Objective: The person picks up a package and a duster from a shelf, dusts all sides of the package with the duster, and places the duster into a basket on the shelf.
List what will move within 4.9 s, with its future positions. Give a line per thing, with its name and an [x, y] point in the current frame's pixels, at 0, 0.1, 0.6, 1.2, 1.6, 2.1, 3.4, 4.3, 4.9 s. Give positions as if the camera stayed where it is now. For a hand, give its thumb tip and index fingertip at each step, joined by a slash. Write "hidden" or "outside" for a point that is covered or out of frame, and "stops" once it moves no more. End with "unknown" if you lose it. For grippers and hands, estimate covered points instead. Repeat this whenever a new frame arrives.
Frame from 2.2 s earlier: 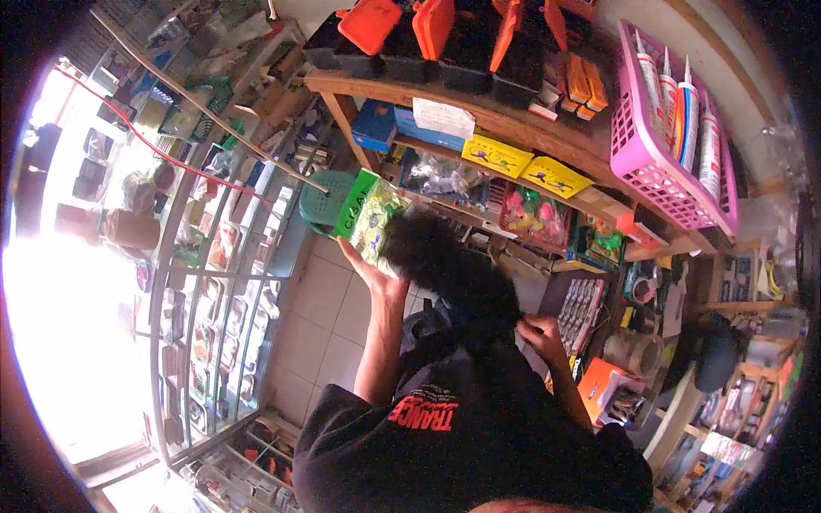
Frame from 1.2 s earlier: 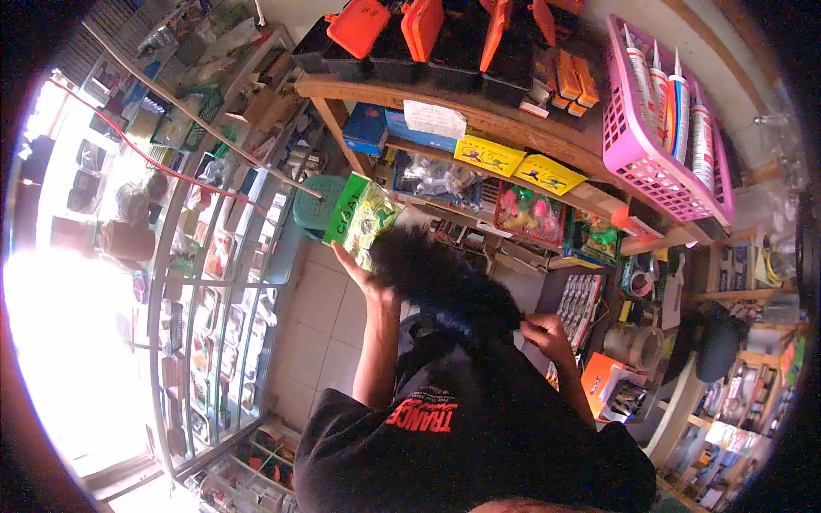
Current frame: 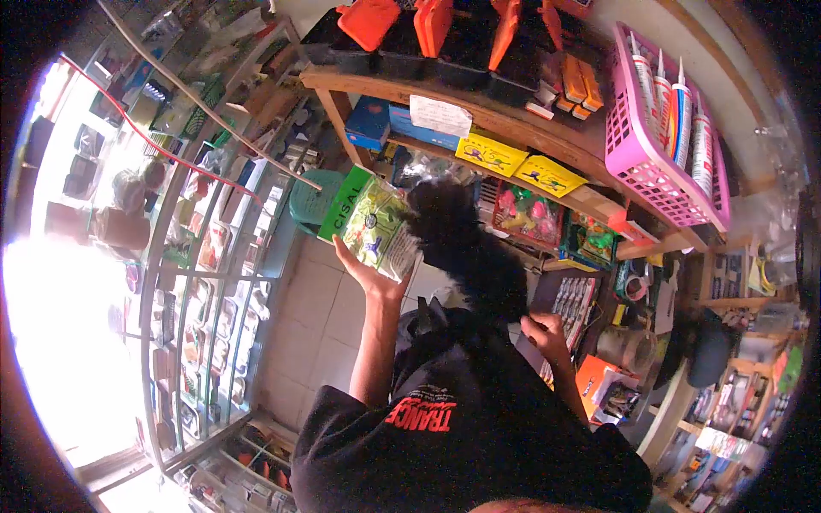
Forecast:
black feather duster with pink handle: [475, 259] [451, 282] [458, 263] [452, 278] [469, 249] [468, 242] [457, 241] [467, 233] [432, 267]
CISAL packet with yellowish contents: [369, 223] [366, 218] [360, 218] [361, 212] [369, 220] [381, 224] [389, 243] [408, 238] [421, 209]
left hand: [338, 236]/[376, 204] [337, 238]/[371, 207] [330, 237]/[369, 204] [333, 238]/[367, 207] [335, 238]/[371, 206] [344, 240]/[380, 206] [368, 246]/[399, 224] [366, 247]/[408, 226] [349, 249]/[386, 212]
right hand: [522, 326]/[523, 330] [519, 326]/[522, 332] [514, 329]/[516, 329] [519, 324]/[523, 329] [521, 320]/[525, 327] [518, 310]/[524, 324] [525, 292]/[532, 311] [517, 302]/[524, 322] [505, 310]/[514, 328]

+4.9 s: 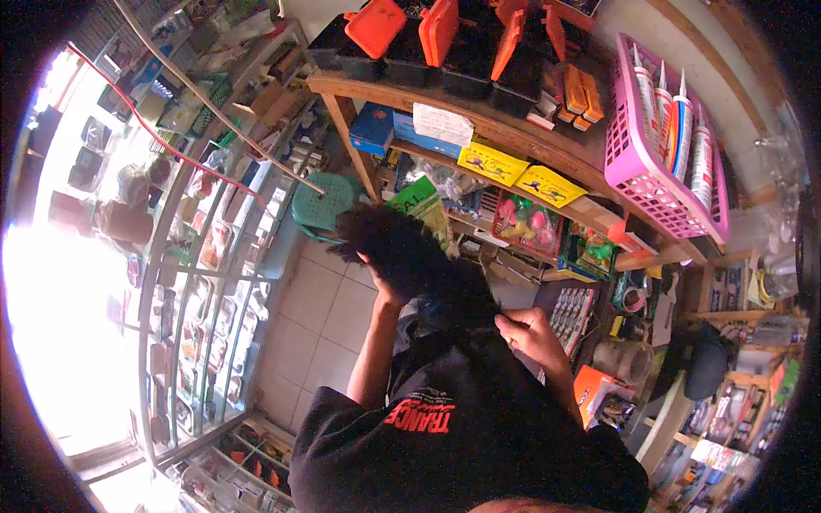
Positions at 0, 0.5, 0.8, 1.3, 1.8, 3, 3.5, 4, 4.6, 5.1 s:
black feather duster with pink handle: [430, 273] [427, 271] [440, 252] [448, 244] [449, 249] [447, 267] stops
CISAL packet with yellowish contents: [421, 215] [419, 214] [393, 252] [391, 243] [375, 232] [368, 232] [365, 227] [360, 221] [380, 214] [431, 207]
left hand: [349, 253]/[386, 218] [347, 247]/[386, 216] [354, 242]/[393, 214] [351, 237]/[383, 207] [345, 233]/[371, 206] [337, 233]/[378, 206] [335, 230]/[373, 205] [343, 233]/[367, 210] [406, 272]/[404, 233] [419, 274]/[423, 241]
right hand: [500, 318]/[508, 335] [497, 316]/[502, 335] [495, 316]/[501, 333] [500, 313]/[506, 329] [502, 318]/[510, 331] [507, 324]/[509, 332] [508, 321]/[514, 334] [508, 320]/[515, 335] [514, 313]/[521, 330] [517, 315]/[521, 330]

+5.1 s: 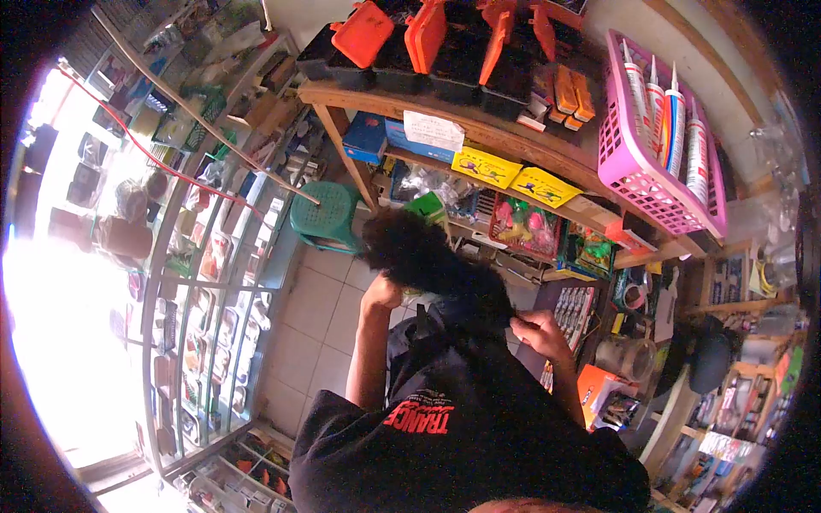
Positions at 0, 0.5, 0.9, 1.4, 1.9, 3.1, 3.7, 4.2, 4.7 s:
black feather duster with pink handle: [445, 271] [435, 293] [462, 256] [456, 270] [457, 274] [458, 277] [477, 258] [460, 265] [458, 261]
CISAL packet with yellowish contents: [425, 214] [426, 239] [408, 260] [375, 233] [377, 231] [383, 227] [388, 230] [388, 224] [394, 247]
left hand: [416, 281]/[418, 248] [418, 284]/[421, 257] [419, 282]/[428, 254] [371, 238]/[390, 225] [367, 237]/[383, 221] [366, 236]/[384, 216] [369, 236]/[386, 218] [391, 240]/[409, 229] [404, 247]/[420, 239]

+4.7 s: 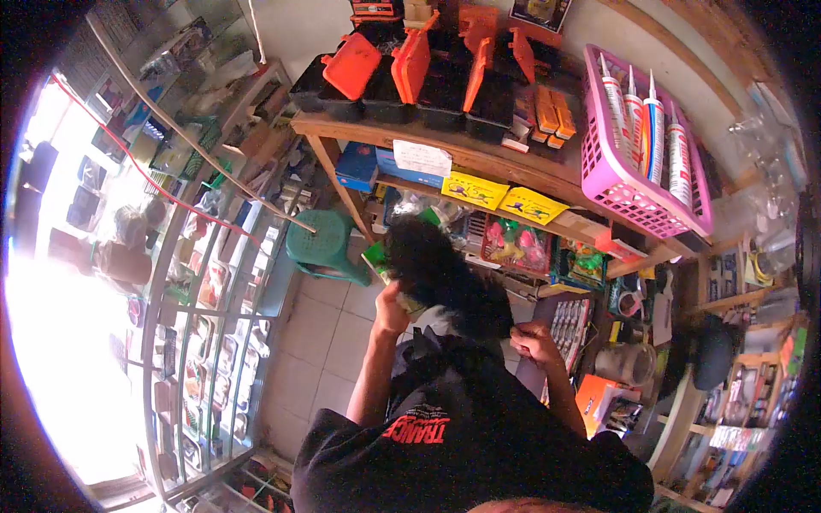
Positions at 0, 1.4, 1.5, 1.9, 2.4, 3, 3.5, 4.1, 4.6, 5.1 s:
black feather duster with pink handle: [452, 282] [455, 276] [449, 294] [451, 291] [453, 296] [453, 308] [471, 304] [480, 277] [642, 157] [678, 171]
CISAL packet with yellowish contents: [389, 272] [403, 279] [407, 233] [386, 244] [384, 247] [387, 252] [405, 266] [435, 307] [443, 290] [438, 281]
left hand: [398, 271]/[414, 263] [409, 297]/[415, 290] [400, 289]/[409, 276] [356, 260]/[384, 237] [350, 259]/[384, 237] [353, 262]/[385, 240] [362, 259]/[402, 244] [377, 269]/[406, 255] [388, 256]/[432, 252] [393, 257]/[425, 249]
right hand: [513, 328]/[520, 340] [516, 326]/[524, 342] [517, 328]/[526, 344] [516, 338]/[527, 353] [515, 345]/[523, 358] [517, 348]/[523, 360] [539, 330]/[546, 342] [547, 318]/[560, 331] [675, 263]/[669, 270] [716, 246]/[709, 218]

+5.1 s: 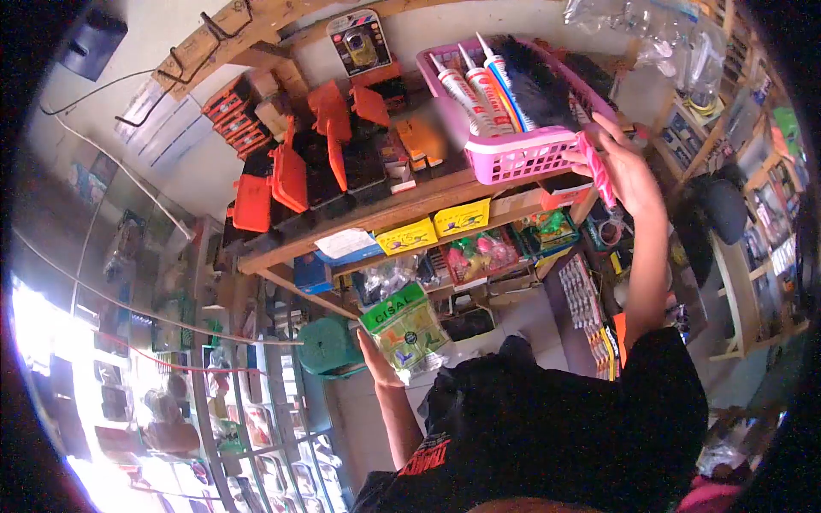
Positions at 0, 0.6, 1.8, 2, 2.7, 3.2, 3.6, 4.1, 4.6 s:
CISAL packet with yellowish contents: [405, 331] [471, 300] [581, 189] hidden hidden hidden hidden hidden hidden
CISAL packet with green and orange contents: hidden hidden hidden hidden hidden hidden [584, 213] [559, 223] [545, 224]
left hand: [358, 332]/[382, 312] [440, 296]/[455, 289] [573, 233]/[569, 208] [579, 233]/[574, 205] [578, 235]/[575, 209] [586, 233]/[579, 206] [574, 233]/[572, 213] [567, 270]/[563, 253] [542, 305]/[529, 291]
right hand: [609, 135]/[591, 116] [529, 299]/[509, 304] [591, 184]/[589, 181] [575, 162]/[575, 162] [562, 139]/[564, 140] [555, 146]/[552, 145] [589, 225]/[580, 226] [560, 230]/[567, 228] [551, 227]/[555, 234]

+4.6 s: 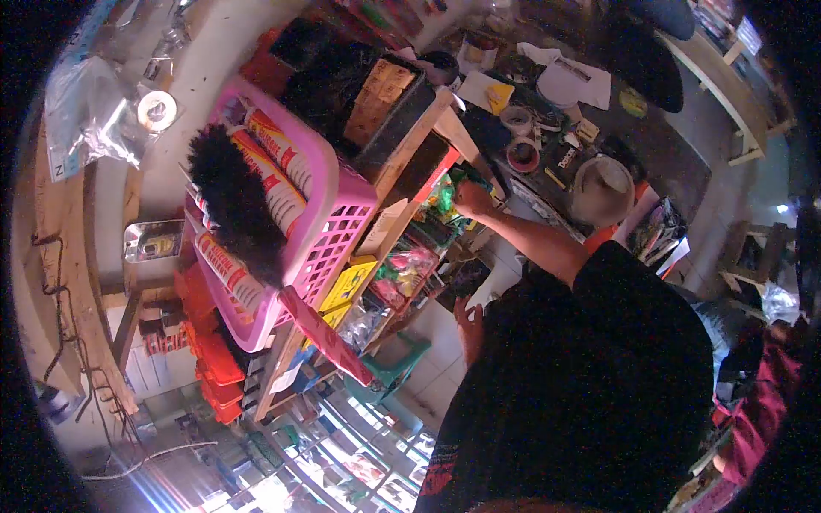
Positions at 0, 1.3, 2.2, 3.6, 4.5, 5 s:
black feather duster with pink handle: [244, 215] [244, 215] [348, 268] [452, 342] [471, 359] [479, 360]
CISAL packet with green and orange contents: [443, 196] [442, 353] [376, 379] [364, 348] [374, 358] [381, 357]
left hand: [479, 305]/[460, 295] [437, 352]/[449, 341] [366, 391]/[366, 372] [354, 367]/[360, 349] [362, 378]/[369, 358] [358, 381]/[373, 352]
right hand: [450, 197]/[461, 198] [424, 336]/[430, 326] [440, 357]/[445, 362] [527, 348]/[525, 338] [545, 349]/[542, 337] [551, 343]/[553, 337]

